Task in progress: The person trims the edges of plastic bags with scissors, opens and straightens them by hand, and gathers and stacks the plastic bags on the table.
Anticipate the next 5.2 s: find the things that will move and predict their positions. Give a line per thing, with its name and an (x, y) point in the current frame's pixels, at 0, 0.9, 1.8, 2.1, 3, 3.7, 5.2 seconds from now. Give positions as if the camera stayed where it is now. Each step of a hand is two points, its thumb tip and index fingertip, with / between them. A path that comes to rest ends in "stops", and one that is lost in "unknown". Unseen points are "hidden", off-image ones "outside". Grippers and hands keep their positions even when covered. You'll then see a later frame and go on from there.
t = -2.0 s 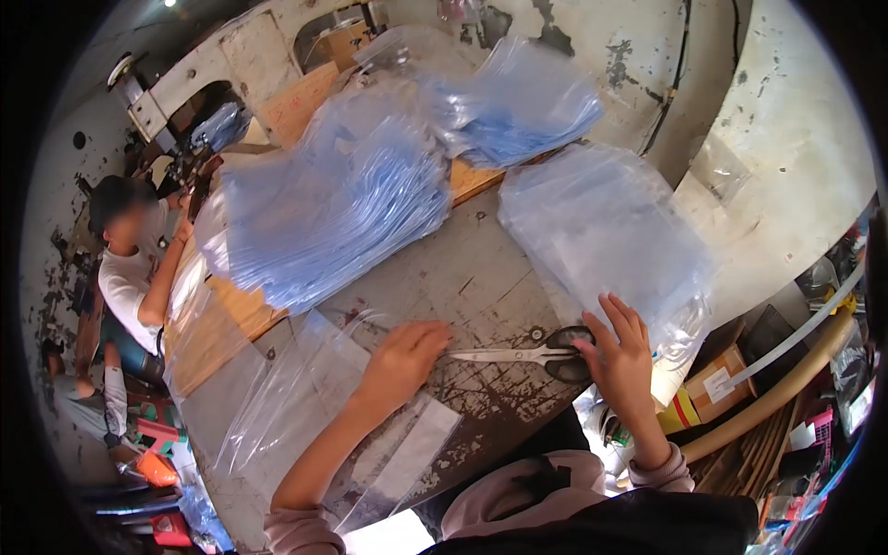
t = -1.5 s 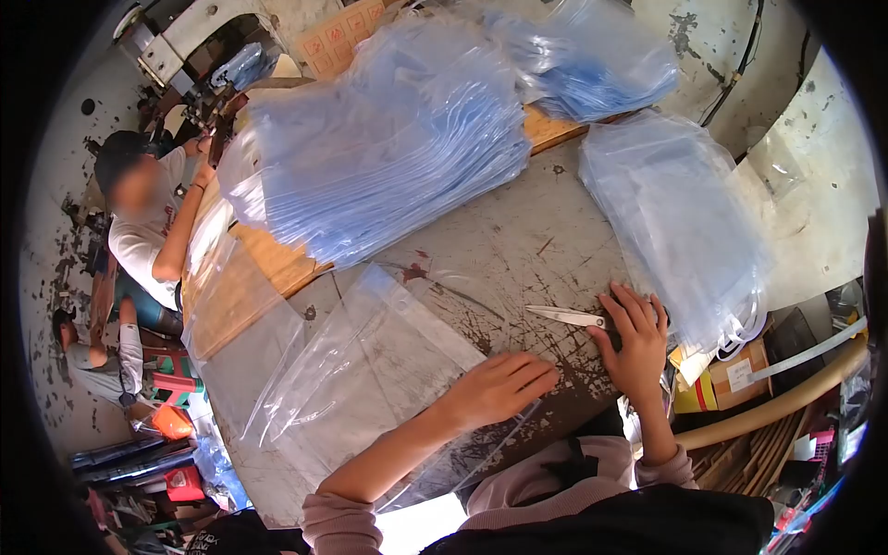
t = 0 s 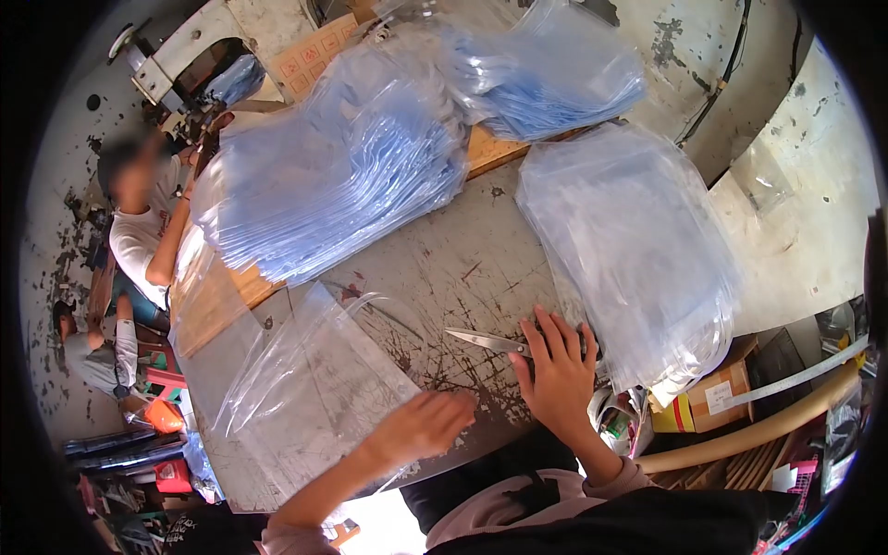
clear plastic bag with handles: (340, 400) (332, 412) (352, 422) (367, 438) (408, 450) (410, 460) (385, 496)
left hand: (466, 425)/(472, 407) (413, 480)/(397, 449) (400, 491)/(406, 475) (415, 506)/(416, 502) (373, 518)/(352, 497) (380, 537)/(368, 550) (403, 552)/outside
right hand: (517, 355)/(529, 326) (516, 358)/(528, 329) (512, 365)/(525, 334) (484, 487)/(478, 467) (598, 410)/(597, 405) (606, 405)/(604, 398) outside/(408, 554)

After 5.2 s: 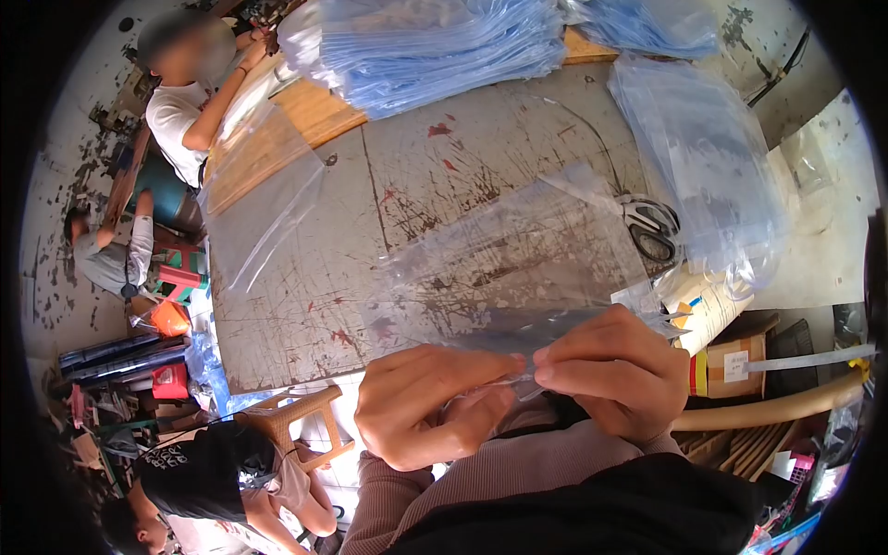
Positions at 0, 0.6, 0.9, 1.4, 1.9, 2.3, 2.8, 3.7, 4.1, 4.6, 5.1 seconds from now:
clear plastic bag with handles: (513, 277) (515, 280) (522, 287) (527, 316) (534, 325) (539, 340) (543, 338) (516, 312) (509, 313) (270, 247) (374, 260)
left hand: (508, 389)/(496, 400) (389, 287)/(372, 244) (407, 268)/(391, 251) (464, 322)/(448, 312) (488, 367)/(474, 346) (478, 366)/(491, 356) (485, 376)/(488, 350) (339, 338)/(336, 319) (330, 344)/(329, 325) (148, 427)/(145, 412) (483, 360)/(464, 313)
right hand: (554, 392)/(540, 369) (492, 402)/(492, 385) (491, 415)/(496, 401) (561, 323)/(563, 295) (567, 323)/(576, 313) (558, 355)/(563, 335) (576, 380)/(562, 355) (652, 306)/(666, 292) (650, 315)/(662, 298) (679, 282)/(696, 259) (606, 309)/(613, 284)

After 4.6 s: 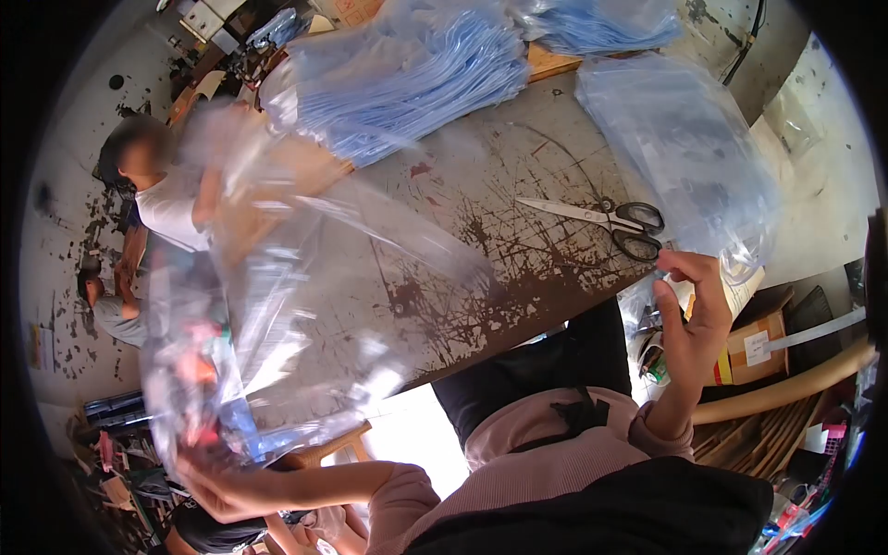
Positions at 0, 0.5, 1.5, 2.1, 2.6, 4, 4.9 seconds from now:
clear plastic bag with handles: (277, 298) (364, 302) (422, 294) (427, 292) (432, 290) (434, 282) (435, 282)
left hand: (181, 458)/(178, 446) (469, 381)/(448, 340) (523, 385)/(524, 371) (522, 386)/(519, 361) (559, 387)/(555, 336) stops
right hand: (654, 283)/(668, 257) (589, 320)/(592, 295) (560, 336)/(551, 340) (567, 333)/(556, 339) (587, 302)/(612, 328) (617, 275)/(635, 307) (580, 286)/(602, 307)

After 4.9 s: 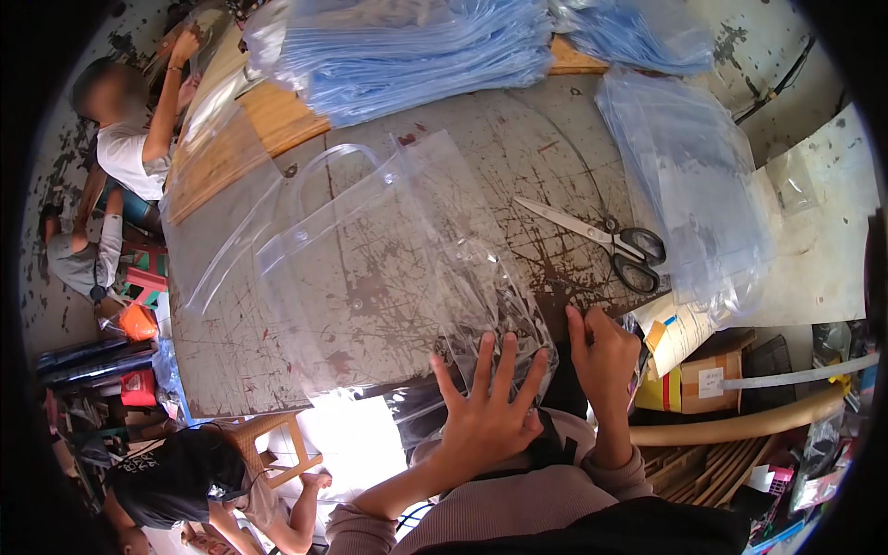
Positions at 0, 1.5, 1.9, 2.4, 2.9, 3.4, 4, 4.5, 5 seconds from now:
clear plastic bag with handles: (408, 280) (515, 319) (742, 180) (711, 194) hidden hidden hidden hidden hidden
clear plastic bag with handles: (219, 205) (219, 205) (219, 205) (219, 205) (219, 205) (283, 284) (460, 299) (443, 334) (436, 280)
left hand: (532, 410)/(543, 360) (561, 482)/(601, 470) (517, 437)/(542, 418) (460, 397)/(487, 383) (269, 219)/(244, 196) (358, 317)/(349, 316) (536, 431)/(557, 397) (405, 437)/(420, 424) (521, 372)/(487, 378)
right hand: (572, 309)/(591, 335) (627, 312)/(607, 285) (746, 236)/(731, 205) (638, 209)/(605, 199) (580, 253)/(575, 243) (580, 268)/(576, 258) (605, 330)/(606, 308) (630, 279)/(625, 267) (542, 386)/(557, 323)

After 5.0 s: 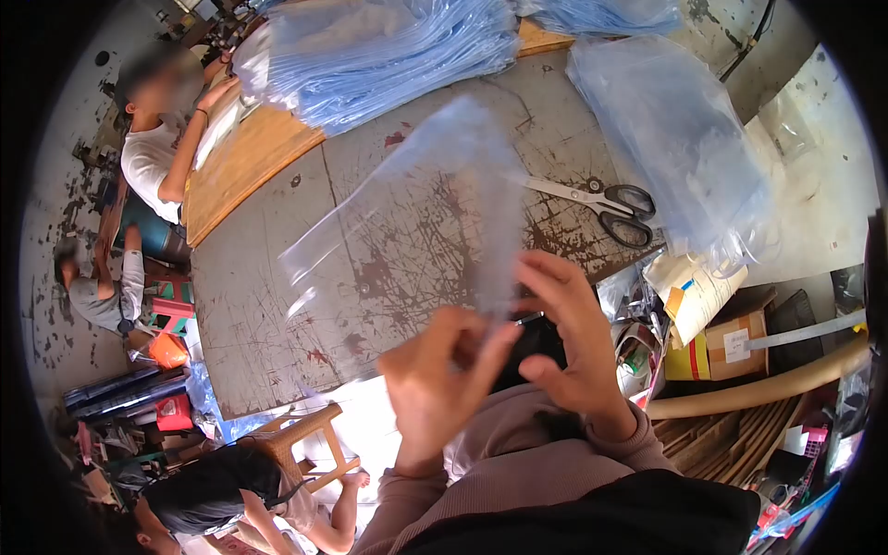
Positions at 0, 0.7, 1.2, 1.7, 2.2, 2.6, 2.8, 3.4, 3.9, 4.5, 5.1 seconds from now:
clear plastic bag with handles: (413, 243) (433, 246) (433, 259) (431, 244) (420, 245) (414, 244) (432, 248) (418, 250) (435, 238) (433, 241) (455, 202)
left hand: (503, 321)/(471, 329) (514, 306)/(518, 280) (473, 310)/(475, 285) (500, 375)/(502, 305) (465, 338)/(470, 318) (514, 333)/(521, 315) (569, 356)/(572, 316) (376, 330)/(368, 299) (451, 321)/(417, 315) (438, 318)/(425, 348) (398, 306)/(401, 311)
right hand: (521, 330)/(527, 267) (536, 306)/(540, 264) (548, 297)/(554, 290) (553, 226)/(566, 212) (514, 302)/(522, 277) (555, 257)/(535, 255) (587, 248)/(583, 234) (574, 266)/(570, 256) (574, 262)/(570, 255) (577, 255)/(572, 253) (607, 268)/(581, 250)

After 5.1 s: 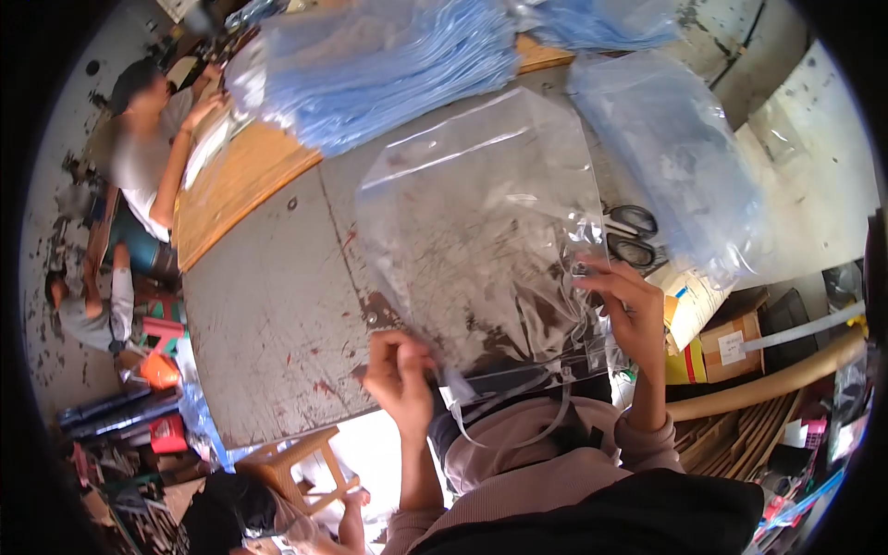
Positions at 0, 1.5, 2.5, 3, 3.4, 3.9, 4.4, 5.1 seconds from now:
clear plastic bag with handles: (486, 243) (704, 144) (700, 157) (689, 145) (687, 145) (686, 146) hidden hidden
left hand: (410, 338)/(412, 342) (628, 88)/(597, 56) (705, 174)/(704, 148) (680, 159)/(683, 150) (669, 217)/(727, 150) (681, 204)/(697, 157) (691, 209)/(698, 172) (697, 194)/(701, 162)
right hand: (616, 290)/(592, 276) (750, 224)/(759, 203) (776, 204)/(775, 183) (722, 196)/(733, 172) (761, 193)/(766, 183) (736, 206)/(734, 195) (738, 176)/(749, 163) (755, 178)/(768, 166)

